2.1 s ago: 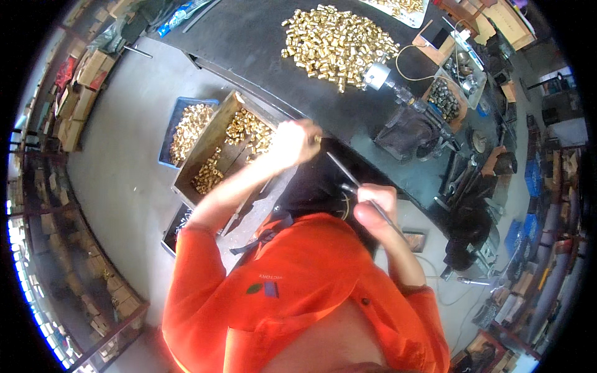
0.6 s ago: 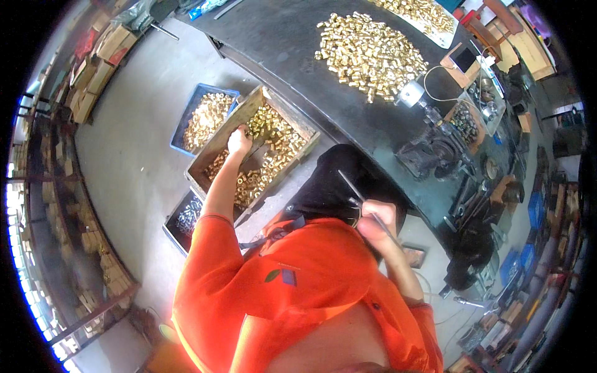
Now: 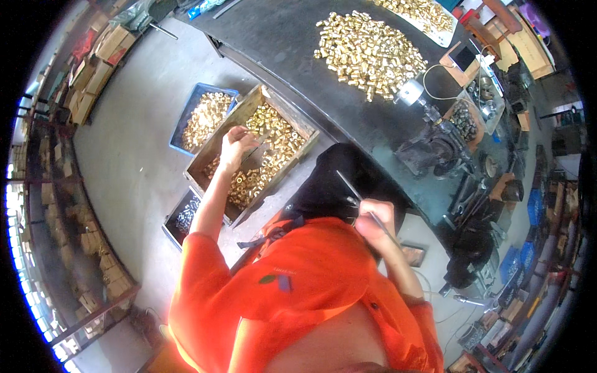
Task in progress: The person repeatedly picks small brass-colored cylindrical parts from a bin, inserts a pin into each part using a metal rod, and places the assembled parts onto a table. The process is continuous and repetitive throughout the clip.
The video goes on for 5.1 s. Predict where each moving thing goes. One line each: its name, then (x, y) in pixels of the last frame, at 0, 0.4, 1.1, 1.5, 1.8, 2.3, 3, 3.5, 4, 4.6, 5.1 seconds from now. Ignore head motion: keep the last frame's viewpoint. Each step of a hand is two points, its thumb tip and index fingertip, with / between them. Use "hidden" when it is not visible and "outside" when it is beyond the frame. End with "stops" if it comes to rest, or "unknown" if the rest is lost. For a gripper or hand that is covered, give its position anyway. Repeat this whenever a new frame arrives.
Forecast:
long thin metal rod: (368, 207) (368, 204) (368, 205) (376, 218) (367, 215) (396, 201) (372, 204) (372, 208) (366, 205) stops
short steel pin tool: (353, 200) (349, 192) (355, 195) (359, 214) (345, 202) (383, 193) (360, 201) (358, 201) (352, 198) (348, 194) (353, 192)
small brass fitting: (253, 140) (328, 180) (348, 189) (323, 165) (333, 170) (358, 112) hidden hidden hidden hidden hidden
small brass fitting: hidden hidden hidden hidden hidden hidden hidden hidden (285, 149) (336, 188) (344, 185)
left hand: (253, 135)/(252, 132) (328, 188)/(330, 177) (351, 198)/(353, 191) (324, 170)/(328, 161) (330, 177)/(335, 168) (357, 114)/(358, 106) (250, 120)/(253, 118) (258, 138)/(252, 137) (280, 148)/(285, 144) (336, 175)/(333, 192) (347, 194)/(351, 186)
right hand: (353, 221)/(370, 221) (353, 214)/(368, 212) (354, 212)/(366, 213) (364, 240)/(379, 234) (350, 222)/(364, 221) (382, 215)/(395, 217) (363, 218)/(378, 219) (360, 220)/(375, 220) (352, 218)/(369, 216) (352, 216)/(365, 215) (353, 209)/(362, 211)

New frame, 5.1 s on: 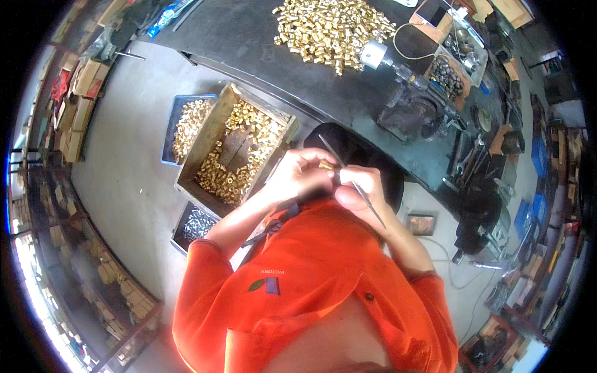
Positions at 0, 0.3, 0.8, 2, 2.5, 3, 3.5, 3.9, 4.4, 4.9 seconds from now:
long thin metal rod: (353, 181) (365, 193) (334, 181) (359, 178) (359, 183) (353, 180) (352, 180) (371, 188) (346, 178) (394, 194)
short steel pin tool: (337, 172) (344, 186) (314, 175) (344, 175) (344, 179) (332, 172) (337, 170) (350, 182) (325, 169) hidden
small brass fitting: (326, 166) (302, 150) (314, 162) hidden hidden hidden hidden hidden hidden hidden
small brass fitting: hidden hidden hidden hidden hidden (292, 154) (330, 167) (308, 146) (330, 161) (324, 41)
left hand: (331, 175)/(334, 165) (306, 156)/(307, 147) (311, 168)/(316, 155) (230, 125)/(227, 113) (240, 126)/(233, 125) (283, 144)/(292, 149) (328, 169)/(331, 165) (309, 151)/(312, 141) (327, 166)/(334, 152) (323, 47)/(324, 39)
right hand: (340, 189)/(350, 189) (351, 210)/(368, 205) (326, 190)/(337, 189) (350, 194)/(369, 192) (350, 198)/(367, 195) (340, 192)/(357, 189) (341, 189)/(352, 188) (358, 205)/(375, 202) (336, 185)/(346, 185) (386, 203)/(394, 208)

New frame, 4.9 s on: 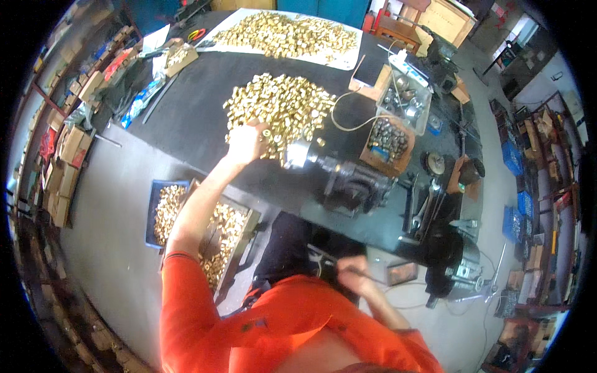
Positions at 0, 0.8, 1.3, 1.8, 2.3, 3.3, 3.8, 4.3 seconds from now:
long thin metal rod: (347, 266) (343, 259) (344, 257) (345, 255) (344, 254) (344, 253) (335, 260) (326, 265)
left hand: (267, 140)/(266, 131) (348, 85)/(358, 71) (351, 84)/(362, 69) (245, 106)/(252, 88) (191, 211)/(191, 207) (216, 258)/(215, 257) (217, 261)/(215, 264) (209, 242)/(211, 242)
right hand: (341, 275)/(349, 278) (340, 264)/(341, 269) (340, 261)/(337, 264) (340, 260)/(339, 263) (342, 259)/(343, 261) (340, 259)/(343, 265) (330, 267)/(335, 272) (318, 272)/(326, 274)

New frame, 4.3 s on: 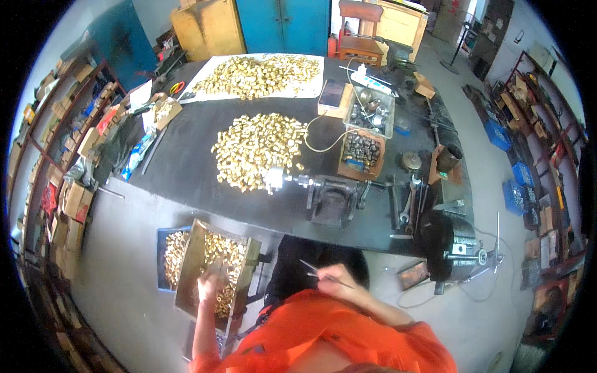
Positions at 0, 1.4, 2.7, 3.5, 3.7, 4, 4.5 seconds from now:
long thin metal rod: (326, 275) (312, 270) (322, 272) (307, 281) (312, 281) (312, 280) (306, 279)
short steel pin tool: (312, 275) (298, 266) (306, 273) (296, 283) (300, 282) (300, 282) (287, 277)
small brass fitting: hidden (289, 265) (254, 170) hidden hidden hidden hidden
small brass fitting: hidden hidden hidden hidden hidden (220, 260) (276, 279)
left hand: (218, 274)/(220, 275) (291, 269)/(292, 265) (253, 173)/(253, 164) (228, 263)/(228, 258) (230, 261)/(227, 257) (226, 263)/(220, 258) (267, 270)/(281, 277)
right hand: (320, 283)/(328, 284) (303, 279)/(314, 277) (318, 283)/(330, 280) (301, 296)/(322, 288) (305, 296)/(324, 288) (312, 293)/(322, 288) (298, 291)/(310, 284)

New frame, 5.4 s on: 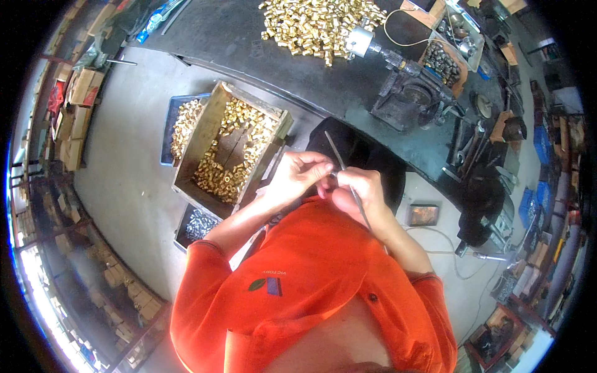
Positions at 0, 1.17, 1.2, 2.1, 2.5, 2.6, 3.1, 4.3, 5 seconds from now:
long thin metal rod: (349, 183) (339, 173) (339, 172) (355, 180) (356, 182) (357, 181) (354, 180) (374, 186) (338, 167)
short steel pin tool: (335, 173) hidden hidden (341, 177) (341, 178) (342, 178) (335, 175) (354, 178) (319, 162)
small brass fitting: (329, 170) (324, 157) (324, 157) hidden hidden hidden hidden hidden hidden
small brass fitting: hidden hidden hidden hidden hidden hidden (263, 136) (312, 144) (325, 154)
left hand: (330, 165)/(332, 170) (321, 165)/(328, 155) (321, 163)/(328, 153) (229, 128)/(228, 126) (230, 140)/(230, 133) (228, 140)/(227, 133) (256, 138)/(261, 132) (316, 150)/(318, 141) (323, 161)/(329, 148)
right hand: (335, 191)/(344, 191) (332, 183)/(344, 183) (334, 182)/(346, 182) (349, 194)/(363, 193) (350, 194)/(362, 193) (351, 194)/(362, 194) (339, 195)/(360, 191) (359, 202)/(376, 200) (329, 178)/(342, 176)

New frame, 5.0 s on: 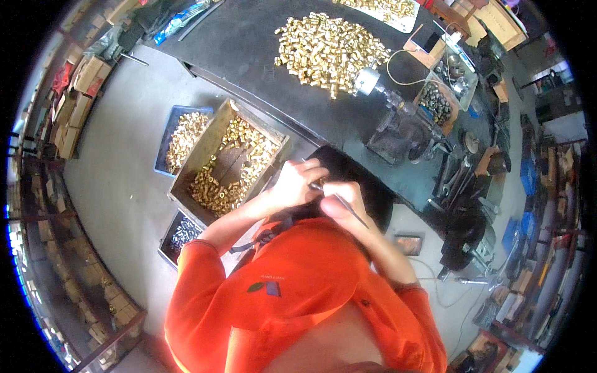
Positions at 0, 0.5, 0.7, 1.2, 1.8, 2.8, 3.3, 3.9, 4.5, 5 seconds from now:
long thin metal rod: (334, 193) (365, 204) (366, 205) (348, 201) (351, 205) (345, 206) (351, 219) (340, 198) (355, 206) (341, 201)
short steel pin tool: (316, 186) (350, 198) (350, 199) (334, 200) (337, 202) (330, 198) (334, 215) (322, 190) (340, 200) (327, 199)
small brass fitting: (322, 180) (324, 39) hidden hidden hidden hidden hidden hidden hidden hidden
small brass fitting: hidden hidden hidden hidden (232, 145) (324, 194) (300, 172) (316, 172) (284, 55) hidden
left hand: (319, 187)/(326, 175) (329, 53)/(327, 41) (309, 53)/(305, 43) (228, 152)/(229, 144) (234, 151)/(232, 143) (325, 199)/(327, 195) (300, 177)/(304, 167) (312, 174)/(315, 167) (289, 66)/(284, 54) (231, 149)/(229, 151)
right hand: (325, 202)/(336, 202) (358, 215)/(371, 216) (355, 215)/(368, 217) (343, 218)/(356, 217) (342, 220)/(357, 220) (327, 214)/(342, 214) (343, 240)/(357, 232) (331, 206)/(344, 207) (345, 217)/(359, 219) (330, 219)/(350, 218)

